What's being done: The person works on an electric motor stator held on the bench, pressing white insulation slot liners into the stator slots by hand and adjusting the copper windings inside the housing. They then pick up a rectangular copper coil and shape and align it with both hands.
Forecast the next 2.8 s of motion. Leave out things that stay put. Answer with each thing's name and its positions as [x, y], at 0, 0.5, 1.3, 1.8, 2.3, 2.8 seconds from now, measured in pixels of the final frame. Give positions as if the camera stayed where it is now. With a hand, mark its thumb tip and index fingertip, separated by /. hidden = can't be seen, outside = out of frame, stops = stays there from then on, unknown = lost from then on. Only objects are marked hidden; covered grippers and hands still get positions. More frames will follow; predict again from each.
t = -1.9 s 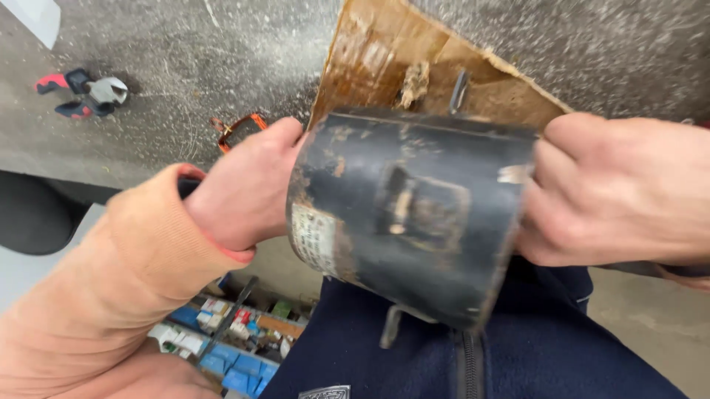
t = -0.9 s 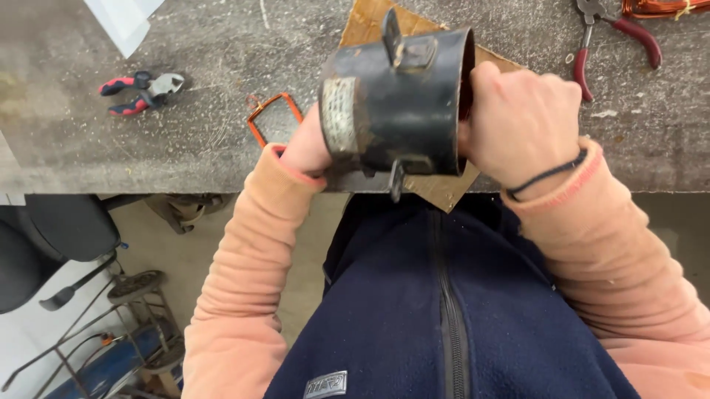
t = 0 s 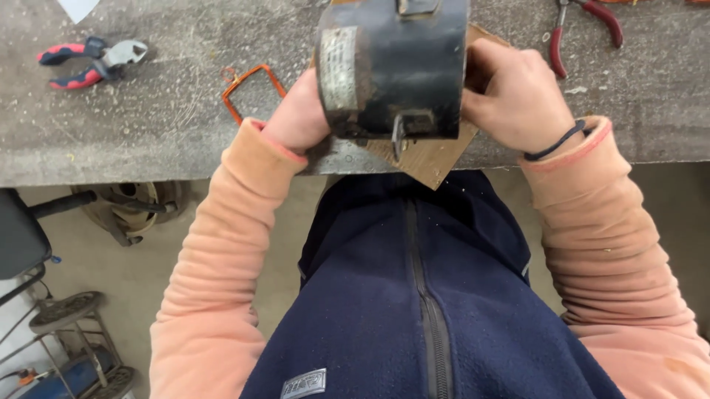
black cylindrical motor stator housing: [392, 69] [383, 73] [384, 87] [388, 82] [392, 96] [404, 94]
left hand: [361, 97]/[367, 72] [349, 109]/[353, 88] [356, 125]/[361, 104] [349, 129]/[358, 113] [346, 133]/[347, 124] [338, 138]/[330, 134]
right hand: [443, 86]/[452, 64] [463, 102]/[466, 65] [461, 125]/[458, 113] [478, 103]/[449, 104] [468, 106]/[455, 106] [469, 106]/[461, 104]

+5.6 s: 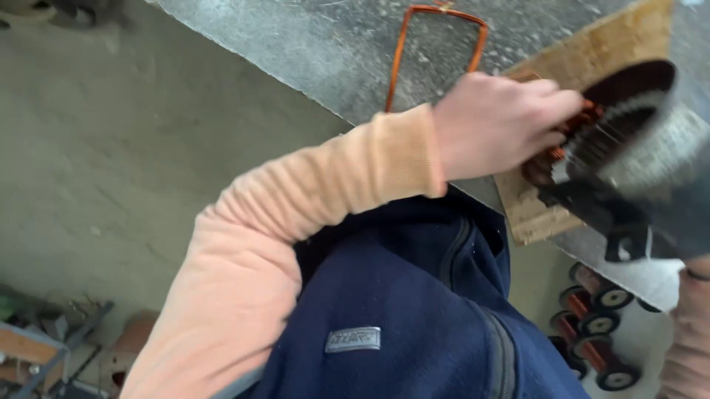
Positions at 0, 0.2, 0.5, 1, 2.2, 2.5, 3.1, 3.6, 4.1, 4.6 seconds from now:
black cylindrical motor stator housing: [643, 161] [653, 140] [575, 134] [496, 85] [482, 65] [484, 71] [490, 83] [518, 90] [518, 87] [525, 60]
left hand: [560, 140]/[562, 114] [517, 173]/[531, 123] [497, 163]/[507, 90] [448, 183]/[467, 167] [436, 118]/[444, 87] [438, 95]/[441, 77] [466, 102]/[470, 85] [462, 124]/[486, 112] [456, 129]/[489, 119] [431, 128]/[440, 105]

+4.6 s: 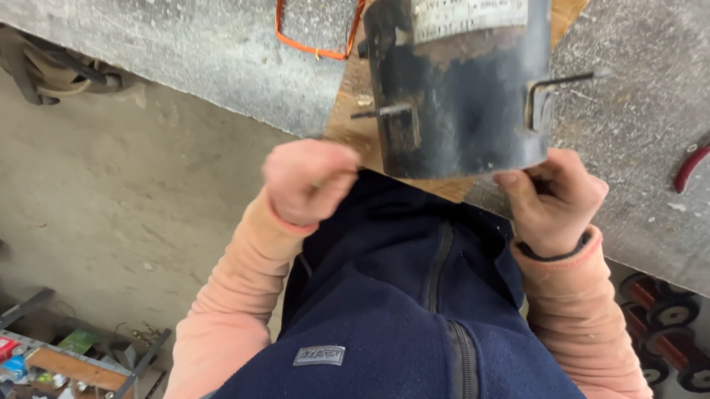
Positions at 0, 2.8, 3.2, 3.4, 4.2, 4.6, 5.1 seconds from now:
black cylindrical motor stator housing: [459, 80] [636, 98] [629, 104] [653, 111] [621, 101] [619, 104] hidden
right hand: [498, 161]/[508, 159] [543, 125]/[609, 99] [558, 123]/[582, 127] [577, 140]/[630, 117] [585, 138]/[619, 133] [592, 136]/[622, 133] unknown

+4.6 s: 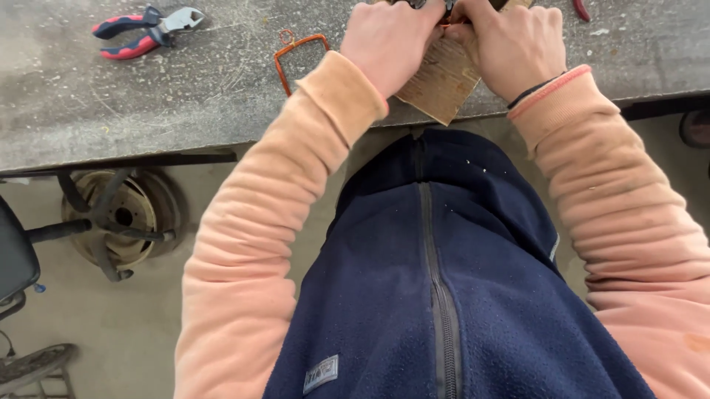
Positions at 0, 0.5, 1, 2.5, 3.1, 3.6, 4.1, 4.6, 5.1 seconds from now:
black cylindrical motor stator housing: [457, 4] hidden hidden outside [472, 8] [460, 58] [418, 80] [421, 79] [439, 53]
brown cardboard sheet: [444, 78] [444, 78] [444, 78] [444, 78] [386, 56] [426, 28] stops
left hand: [430, 22]/[429, 13] [417, 15]/[419, 10] [420, 6]/outside [430, 100]/[427, 68] [396, 108]/[390, 81] [405, 67]/[395, 65] [398, 45]/[398, 31] [405, 89]/[404, 72] [474, 40]/[488, 3]

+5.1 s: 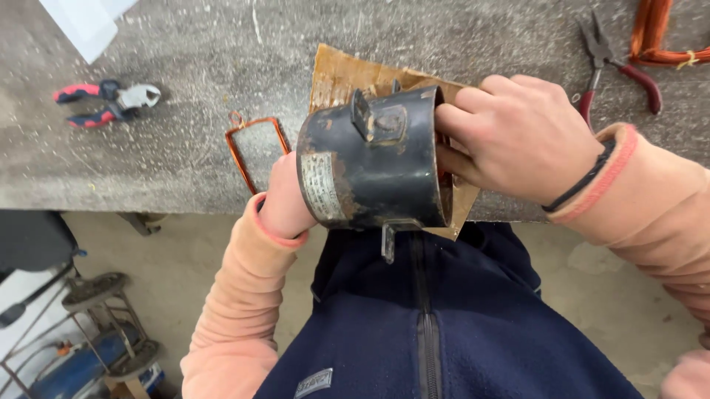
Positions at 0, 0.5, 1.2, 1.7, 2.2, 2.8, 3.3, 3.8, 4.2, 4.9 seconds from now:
black cylindrical motor stator housing: [374, 161] [379, 146] [372, 141] [379, 158] [376, 151] [379, 157] [382, 153] [391, 162] [387, 149] [404, 156]
left hand: [397, 181]/[417, 139] [368, 148]/[384, 125] [377, 136]/[399, 117] [340, 156]/[325, 145] [330, 140]/[336, 124] [344, 149]/[333, 139] [343, 135]/[319, 68] [339, 127]/[321, 65] [338, 146]/[327, 65] [342, 142]/[327, 84]
right hand: [435, 152]/[461, 131] [440, 146]/[458, 158] [431, 118]/[448, 104] [443, 131]/[464, 107] [454, 119]/[450, 110] [455, 134]/[447, 119] [442, 142]/[459, 130] [451, 142]/[459, 115] [441, 152]/[440, 161] [458, 144]/[455, 118]

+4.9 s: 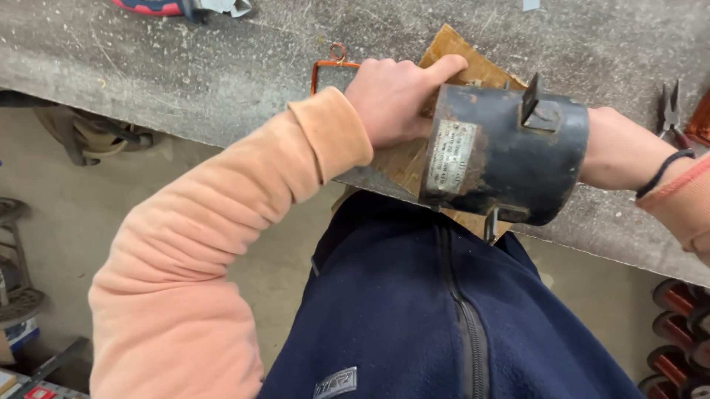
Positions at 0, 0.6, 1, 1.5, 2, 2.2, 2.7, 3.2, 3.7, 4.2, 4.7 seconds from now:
black cylindrical motor stator housing: [505, 153] [493, 144] [487, 149] [518, 164] [580, 148] [577, 147] [497, 157] stops
rectangular copper wire coil: [333, 78] [333, 78] [333, 78] [333, 78] [308, 128] [296, 150] [348, 212] [349, 197] [328, 166] [358, 155] [332, 145]
left hand: [443, 123]/[460, 60] [455, 109]/[463, 59] [456, 102]/[475, 45] [332, 204]/[326, 149] [294, 175]/[301, 171] [280, 189]/[277, 181] [319, 226]/[319, 213] [312, 203]/[319, 193] [297, 159]/[311, 158] [315, 163]/[310, 147] [255, 139]/[285, 113]
right hand: [537, 160]/[536, 136] [552, 126]/[546, 92] [549, 130]/[558, 109] [528, 237]/[531, 170] [634, 230]/[570, 166] [620, 219]/[573, 163] [388, 253]/[416, 213] [354, 213]/[363, 192] [275, 194]/[281, 123] [304, 185]/[316, 110] [310, 214]/[331, 133]

